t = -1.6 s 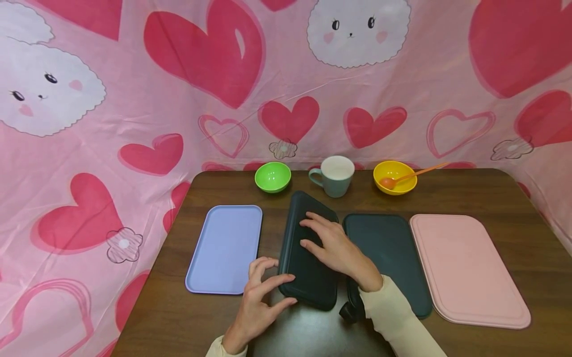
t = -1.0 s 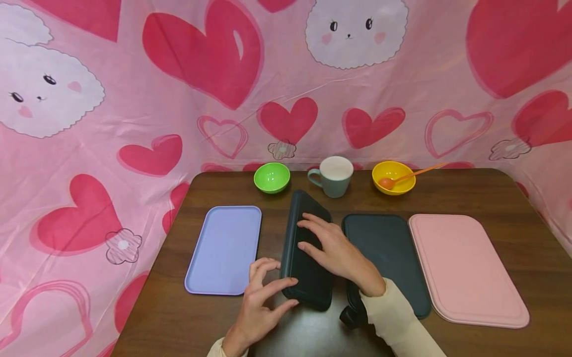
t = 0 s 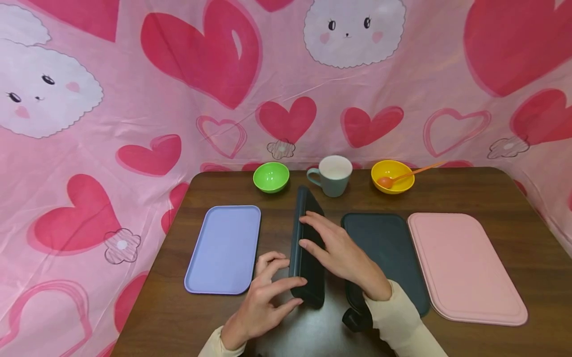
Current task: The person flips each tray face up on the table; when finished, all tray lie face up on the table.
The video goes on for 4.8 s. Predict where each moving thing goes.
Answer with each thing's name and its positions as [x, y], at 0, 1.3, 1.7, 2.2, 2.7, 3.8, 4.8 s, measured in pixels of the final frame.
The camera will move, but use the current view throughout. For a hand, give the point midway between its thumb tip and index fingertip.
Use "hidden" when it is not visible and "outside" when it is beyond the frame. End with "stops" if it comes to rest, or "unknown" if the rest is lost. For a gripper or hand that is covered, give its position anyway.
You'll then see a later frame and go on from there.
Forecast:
small dark green tray: [307, 248] [312, 248] [315, 249] [317, 248] stops
left hand: [305, 297] [320, 301] [325, 301] [331, 301] [336, 305] [344, 309] [307, 277]
right hand: [299, 234] [306, 237] [310, 237] [317, 241] [325, 243] [336, 244] [342, 243]

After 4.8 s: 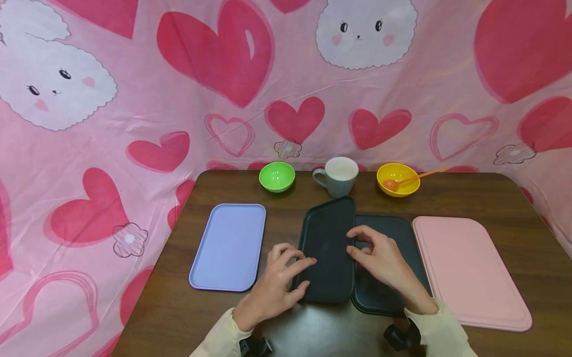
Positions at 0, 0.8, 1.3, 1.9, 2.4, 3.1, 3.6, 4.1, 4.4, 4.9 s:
small dark green tray: [326, 251] [328, 250] [329, 249] [329, 249] [327, 247] [314, 244] [301, 246] stops
left hand: [313, 276] [300, 268] [300, 269] [303, 264] [296, 262] [281, 260] [268, 259] [264, 260] stops
right hand: [349, 244] [356, 243] [357, 243] [359, 243] [359, 242] [345, 244] [331, 246] [326, 247] stops

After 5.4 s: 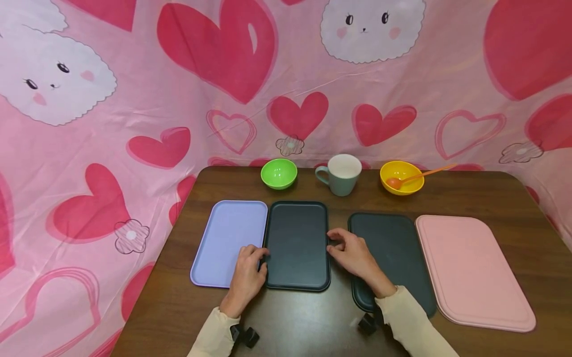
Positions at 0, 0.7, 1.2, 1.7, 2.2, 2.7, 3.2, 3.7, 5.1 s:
left hand: [266, 261] [272, 255] [293, 258] [324, 274] [346, 287] [356, 295] [362, 296] [373, 297] [371, 283]
right hand: [328, 243] [347, 235] [369, 228] [387, 223] [402, 219] [407, 220] [406, 226] stops

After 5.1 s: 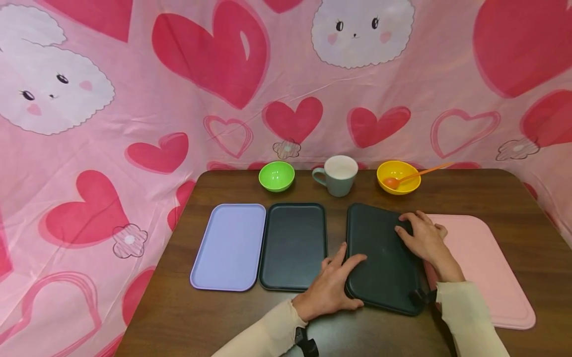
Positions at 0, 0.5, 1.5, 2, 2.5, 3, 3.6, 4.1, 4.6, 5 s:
larger dark green tray: [384, 258] [384, 256] [382, 257] [382, 258] [380, 258] [377, 258] [374, 255] [370, 251] stops
left hand: [367, 283] [367, 280] [370, 284] [374, 286] [376, 289] [380, 290] [383, 291] [389, 294] [391, 295] [397, 297]
right hand: [401, 225] [400, 225] [390, 225] [386, 225] [382, 225] [381, 225] [382, 225] [384, 226] stops

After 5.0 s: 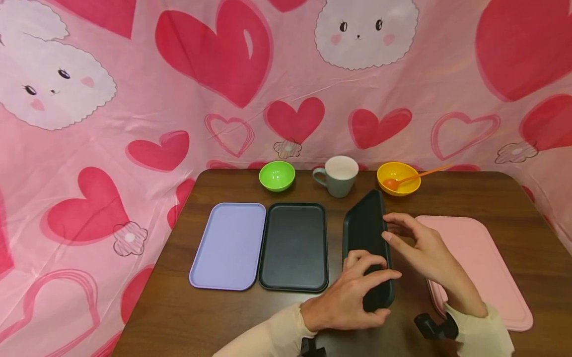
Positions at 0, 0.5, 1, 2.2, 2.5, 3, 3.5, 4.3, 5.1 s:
left hand: [397, 297] [405, 300] [407, 302] [356, 285] [351, 283] [351, 278] [355, 275] [352, 279] [344, 280]
right hand: [386, 228] [388, 230] [391, 232] [404, 226] [407, 227] [410, 226] [412, 228] [410, 230] [401, 227]

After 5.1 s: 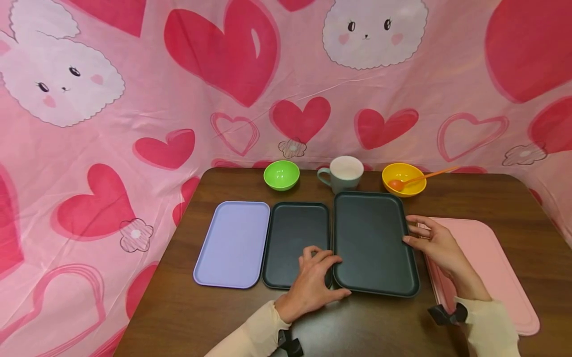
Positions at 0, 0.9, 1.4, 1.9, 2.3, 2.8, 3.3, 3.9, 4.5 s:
left hand: [349, 280] [348, 284] [346, 287] [344, 287] [343, 287] [342, 287] [352, 278] [382, 290] [418, 303]
right hand: [407, 228] [403, 229] [401, 232] [398, 234] [397, 233] [399, 232] [411, 228] [433, 227] [464, 227]

